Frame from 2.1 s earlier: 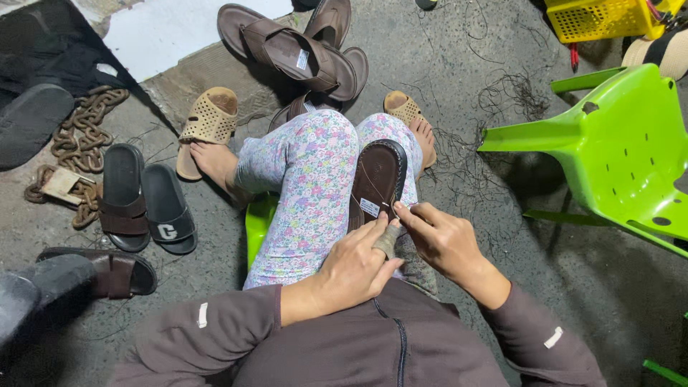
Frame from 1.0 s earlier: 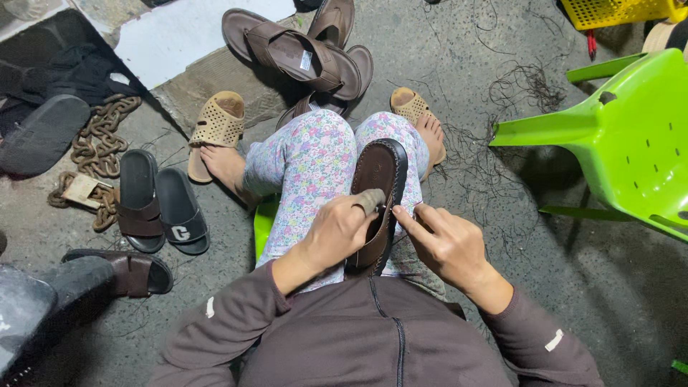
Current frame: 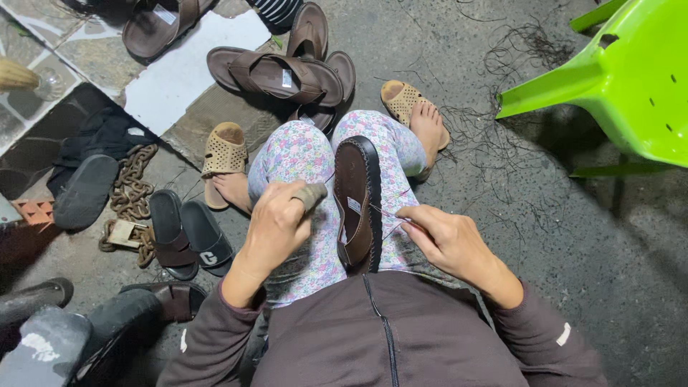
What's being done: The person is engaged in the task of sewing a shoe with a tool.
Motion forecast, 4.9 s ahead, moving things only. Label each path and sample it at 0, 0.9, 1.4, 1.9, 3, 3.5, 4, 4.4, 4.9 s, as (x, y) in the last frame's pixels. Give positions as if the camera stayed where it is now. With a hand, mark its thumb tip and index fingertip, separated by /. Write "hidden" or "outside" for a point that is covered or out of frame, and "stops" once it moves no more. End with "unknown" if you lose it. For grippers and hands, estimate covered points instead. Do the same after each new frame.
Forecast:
wooden-handled sewing awl: (411, 221) (401, 222) hidden hidden (402, 187) (390, 202) (381, 201) stops
dark sewing thread: (385, 214) (378, 213) (393, 229) (383, 205) (372, 203) (348, 202) (296, 214) stops
left hand: (308, 211)/(300, 216) (320, 230)/(293, 239) (126, 270)/(111, 227) (340, 219)/(330, 217) (356, 68)/(361, 75) (335, 177)/(321, 149) (371, 235)/(363, 215) (383, 237)/(372, 221) (378, 237)/(360, 244)
right hand: (405, 225)/(396, 215) (399, 225)/(388, 216) (423, 220)/(413, 216) (633, 125)/(628, 111) (380, 207)/(379, 203) (408, 214)/(387, 192) (402, 216)/(377, 198) (410, 214)/(388, 197) (402, 211)/(383, 200)

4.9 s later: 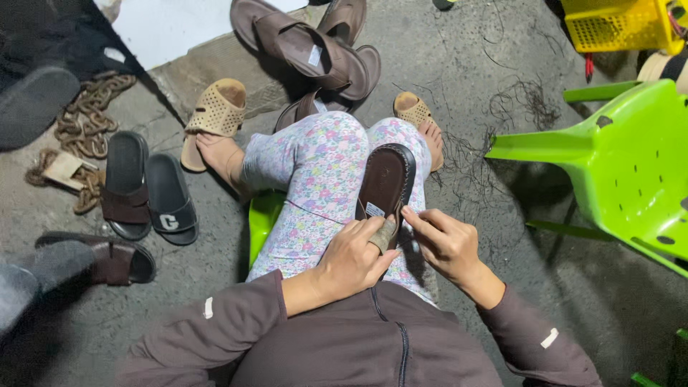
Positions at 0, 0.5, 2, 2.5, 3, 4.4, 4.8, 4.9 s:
brown leather sandal with black sole: (383, 201) (384, 200) (387, 216) stops
wooden-handled sewing awl: (406, 213) (401, 207) (429, 223) (389, 250) (419, 242) hidden hidden hidden
dark sewing thread: (315, 213) (315, 213) (406, 217) (403, 220) (412, 231) (423, 241) (413, 216) (418, 217)
left hand: (397, 251)/(373, 253) (398, 247)/(381, 240) (387, 213)/(383, 207) (378, 187)/(376, 191) (397, 171)/(401, 173) (382, 172)/(371, 173) (326, 244)/(313, 231) (340, 255)/(333, 249)
right hand: (420, 229)/(405, 214) (414, 217)/(399, 213) (459, 250)/(434, 220) (387, 265)/(380, 234) (414, 246)/(408, 235) (441, 243)/(433, 239) outside/(682, 270) (643, 221)/(621, 224)

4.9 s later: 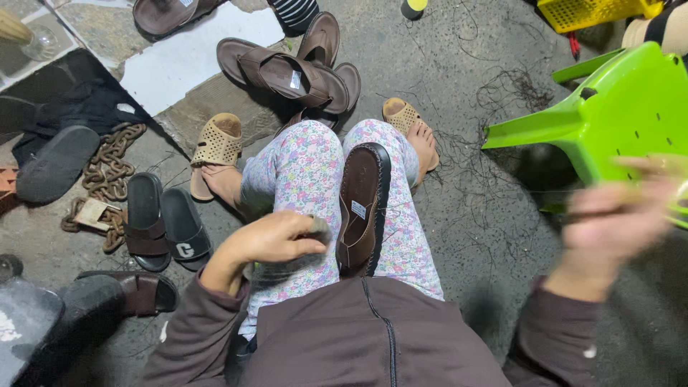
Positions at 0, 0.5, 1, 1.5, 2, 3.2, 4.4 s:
wooden-handled sewing awl: hidden (405, 207) (410, 196) (420, 191) (386, 205) (387, 203) (420, 226)
dark sewing thread: (403, 210) (378, 213) (379, 203) (333, 189) (309, 183) (366, 200) (402, 203)
left hand: (323, 251)/(318, 247) (340, 227)/(357, 217) (375, 47)/(382, 80) (258, 92)/(237, 99) (369, 252)/(367, 212) (346, 209)/(350, 206) (352, 187)/(360, 176)
right hand: (618, 177)/(597, 184) (384, 212)/(384, 204) (383, 208)/(384, 208) (414, 201)/(408, 178) (401, 222)/(381, 202) (400, 214)/(388, 207) (425, 235)/(412, 220)

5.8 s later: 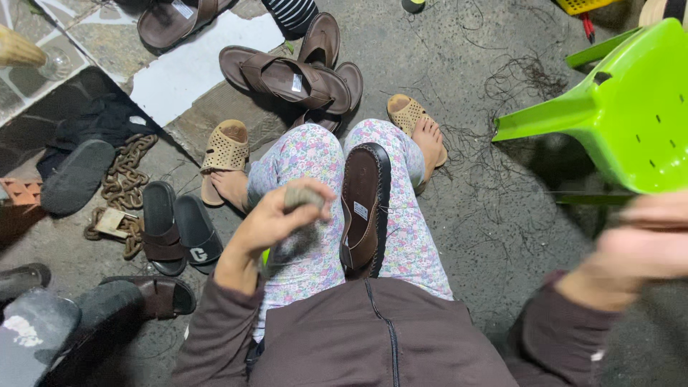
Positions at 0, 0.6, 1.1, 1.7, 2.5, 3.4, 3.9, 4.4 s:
brown leather sandal with black sole: (365, 211) (370, 212) (375, 227) (369, 219) (366, 210) stops
wooden-handled sewing awl: hidden (400, 234) (407, 249) (415, 214) (428, 215) (426, 208) (415, 200) (409, 192)
dark sewing thread: (403, 210) (398, 212) (407, 222) (391, 204) (394, 206) (383, 211) (338, 197) (377, 205)
left hand: (320, 211)/(332, 206) (396, 183)/(392, 157) (401, 195)/(390, 171) (393, 187)/(381, 160) (333, 209)/(315, 199) (323, 208)/(292, 220) (258, 171)/(251, 174) (369, 215)/(351, 201)
right hand: (624, 206)/(565, 213) (399, 242)/(393, 231) (402, 256)/(395, 249) (395, 216)/(397, 191) (406, 212)/(409, 204) (398, 218)/(397, 215) (390, 209)/(390, 207) (383, 204)/(385, 202)

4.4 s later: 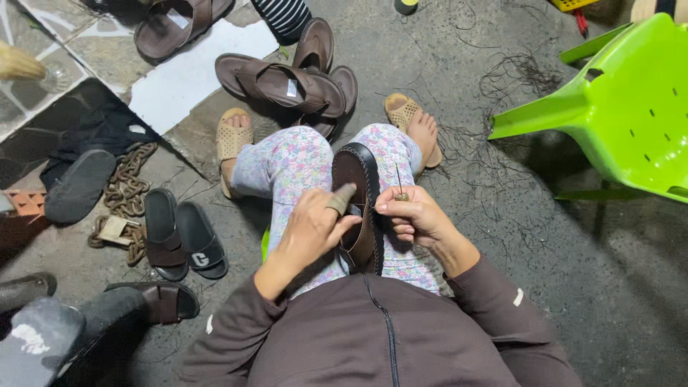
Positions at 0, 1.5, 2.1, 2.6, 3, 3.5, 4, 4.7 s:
brown leather sandal with black sole: (358, 209) (356, 210) (355, 201) (352, 196) (349, 192) (350, 204) (349, 201) (355, 204)
wooden-handled sewing awl: (401, 195) (384, 203) (379, 199) (378, 197) (375, 196) (373, 196) (376, 197) (427, 205)
dark sewing thread: (371, 207) (312, 202) (297, 217) (297, 217) (297, 217) (290, 222) (363, 197) (395, 203)
left hand: (362, 219)/(344, 205) (296, 169)/(285, 164) (368, 231)/(363, 212) (368, 227)/(356, 238) (365, 225)/(354, 237) (340, 225)/(329, 237) (351, 200)/(355, 202) (363, 194)/(362, 178)
right hand: (377, 207)/(378, 205) (402, 217)/(382, 195) (402, 212)/(378, 197) (401, 208)/(377, 199) (392, 204)/(371, 199) (385, 200)/(369, 199) (388, 201)/(372, 198) (448, 219)/(419, 197)

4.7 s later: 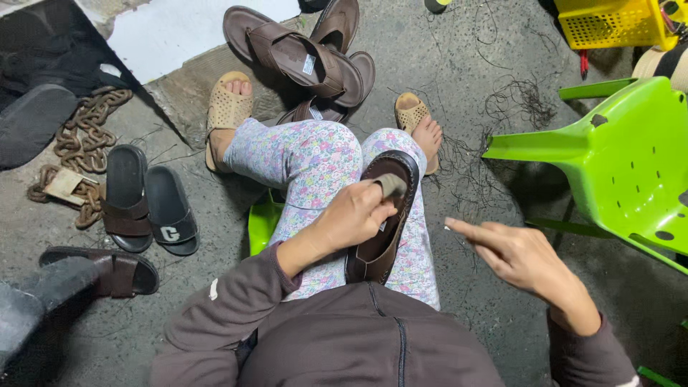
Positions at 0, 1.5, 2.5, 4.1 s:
brown leather sandal with black sole: (384, 217) (377, 233) (386, 229) (381, 227)
wooden-handled sewing awl: (453, 228) (418, 262) (413, 252) hidden
dark sewing thread: (420, 220) (412, 229) (400, 239) (467, 240)
left hand: (394, 208)/(397, 192) (396, 221)/(396, 190) (393, 252)/(398, 188) (363, 239)/(366, 248)
right hand: (472, 246)/(446, 219) (414, 266)/(407, 255) (412, 254)/(403, 246) (682, 272)/(667, 285)

